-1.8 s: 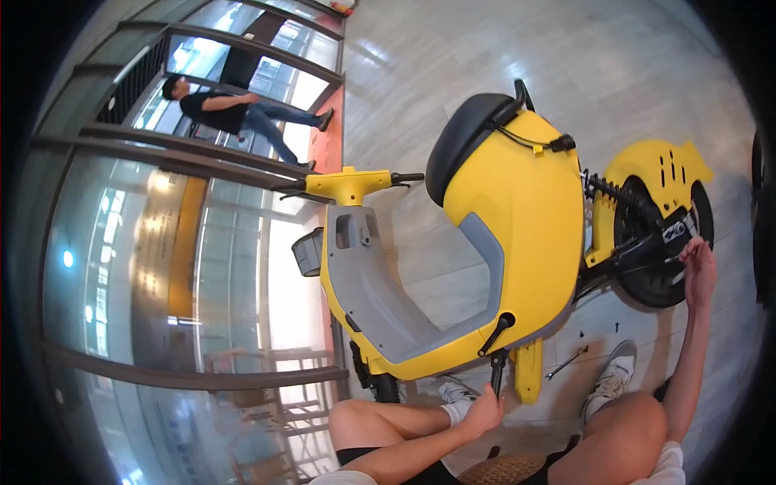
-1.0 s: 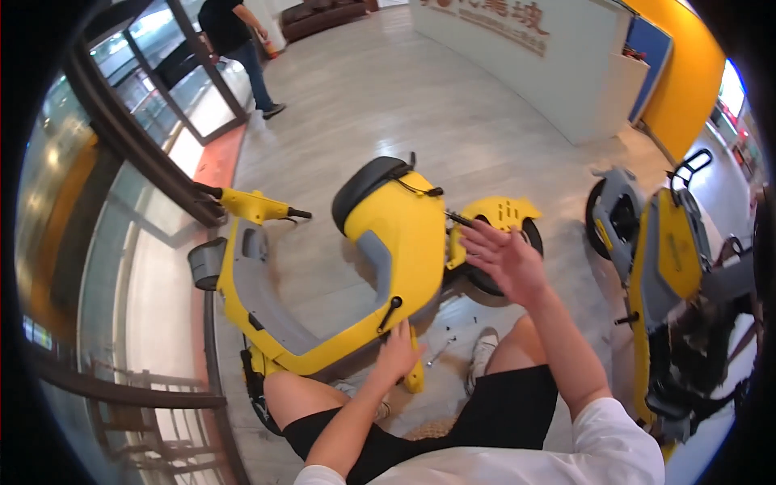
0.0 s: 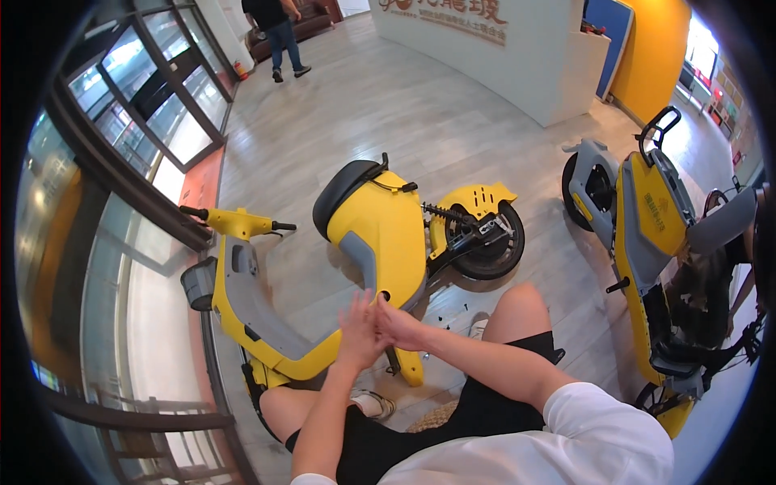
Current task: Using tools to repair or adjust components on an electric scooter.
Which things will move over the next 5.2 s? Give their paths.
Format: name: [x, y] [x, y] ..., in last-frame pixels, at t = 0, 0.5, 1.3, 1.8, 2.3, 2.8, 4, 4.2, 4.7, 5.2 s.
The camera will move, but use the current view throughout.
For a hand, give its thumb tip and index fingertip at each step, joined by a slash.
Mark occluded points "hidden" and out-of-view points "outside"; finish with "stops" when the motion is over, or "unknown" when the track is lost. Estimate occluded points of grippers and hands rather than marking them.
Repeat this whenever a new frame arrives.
left hand: [391, 332]/[373, 297] [349, 298]/[360, 274] [374, 306]/[366, 297] [373, 299]/[348, 284] [375, 302]/[353, 285] [414, 326]/[396, 285] [395, 362]/[390, 350] [397, 362]/[393, 352] stops
right hand: [376, 295]/[350, 311] [376, 309]/[373, 282] [448, 228]/[400, 231] [435, 240]/[391, 260] [444, 233]/[400, 251] [402, 280]/[384, 293] [406, 378]/[402, 368] [406, 377]/[403, 366] [411, 378]/[412, 366] [410, 379]/[405, 368]

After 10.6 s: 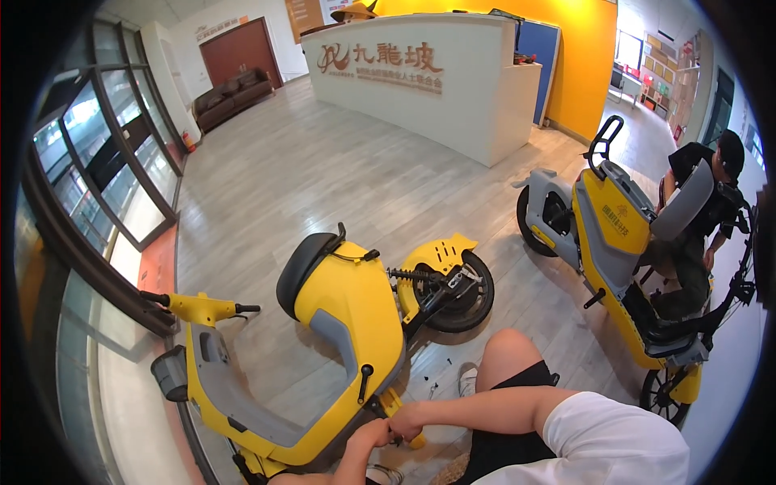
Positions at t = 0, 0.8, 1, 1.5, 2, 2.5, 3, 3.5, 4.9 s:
left hand: [396, 436]/[392, 430] [398, 439]/[391, 431] [406, 435]/[400, 428] [412, 431]/[405, 425] [409, 427]/[403, 422] [400, 436]/[394, 429] [402, 443]/[395, 434] [383, 420]/[370, 415] [355, 405]/[337, 396]
right hand: [412, 445]/[403, 436] [412, 444]/[407, 436] [421, 440]/[420, 427] [425, 434]/[429, 422] [430, 427]/[434, 416] [419, 440]/[415, 431] [413, 440]/[409, 433] [415, 436]/[413, 430] [431, 442]/[422, 440]

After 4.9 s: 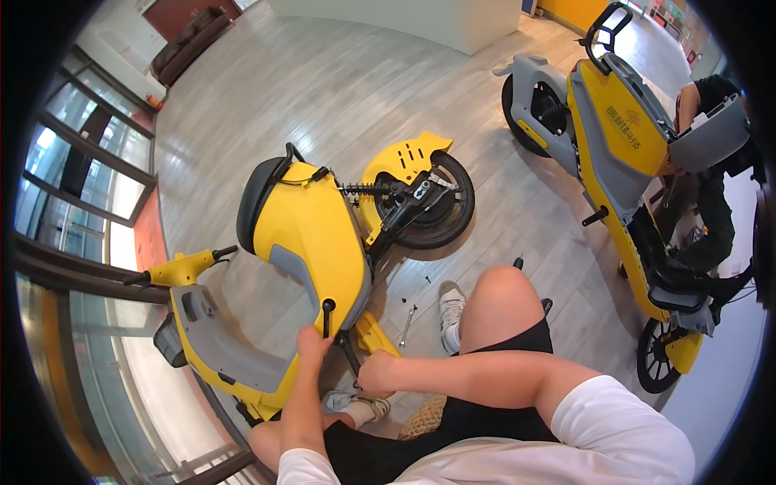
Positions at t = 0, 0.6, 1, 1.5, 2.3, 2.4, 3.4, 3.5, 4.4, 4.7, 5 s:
black metal kickstand: [350, 356] [351, 359] [354, 363] [352, 367] [350, 367] [352, 369] stops
left hand: [330, 337]/[312, 329] [319, 337]/[309, 334] [319, 340]/[312, 336] [328, 331]/[320, 333] [333, 333]/[327, 335] [338, 335]/[332, 339] [336, 321]/[348, 329] [336, 322]/[348, 329] [353, 353]/[364, 358] stops
right hand: [390, 389]/[384, 384] [385, 394]/[378, 389] stops

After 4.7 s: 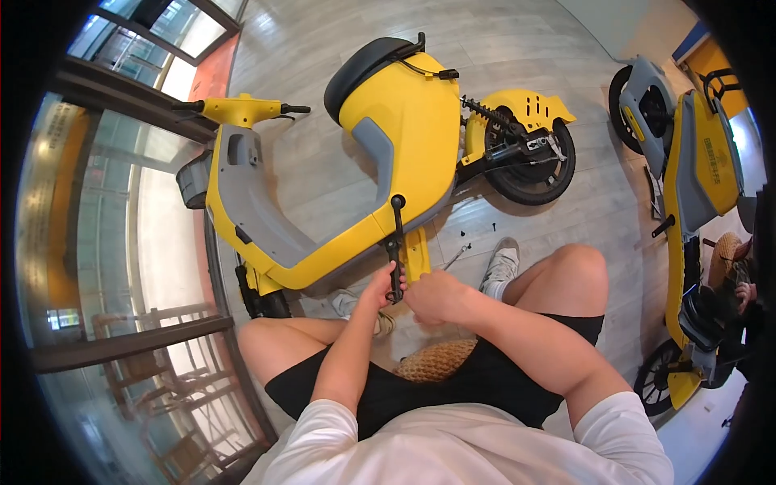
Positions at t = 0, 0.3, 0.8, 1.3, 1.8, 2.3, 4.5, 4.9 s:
black metal kickstand: [395, 273] [397, 274] [400, 256] [406, 252] [418, 247] [409, 258] [395, 247] [395, 258]
left hand: [393, 260]/[404, 270] [393, 258]/[403, 272] [406, 257]/[409, 269] [412, 264]/[423, 274] [425, 235]/[437, 242] [426, 251]/[432, 257] [385, 271]/[389, 273] [402, 281]/[391, 278]
right hand: [427, 314]/[426, 306] [427, 315]/[426, 307] [420, 319]/[424, 308] [431, 309]/[432, 303] [454, 294]/[452, 291] [446, 279]/[461, 268] [420, 302]/[412, 290] [444, 300]/[443, 288]

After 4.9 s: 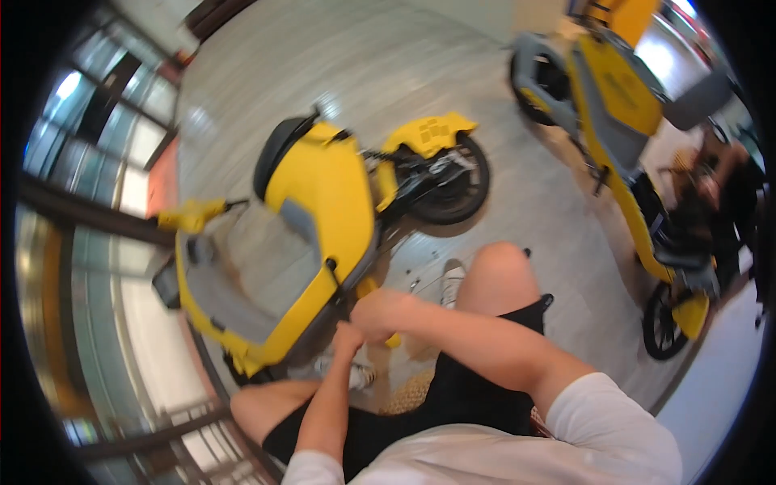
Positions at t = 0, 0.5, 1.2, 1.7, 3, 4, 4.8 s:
black metal kickstand: [346, 314] [358, 317] [359, 308] [363, 307] [380, 308] [354, 314] [354, 314]
left hand: [367, 331]/[357, 332] [366, 320]/[352, 314] [390, 317]/[386, 314] [398, 309]/[396, 304] [415, 301]/[419, 302] [364, 230]/[357, 214] [362, 217]/[353, 199]
right hand: [381, 339]/[380, 330] [389, 337]/[396, 322] [408, 312]/[410, 300] [420, 301]/[421, 293] [351, 303]/[349, 295] [435, 211]/[436, 198] [419, 207]/[422, 206]

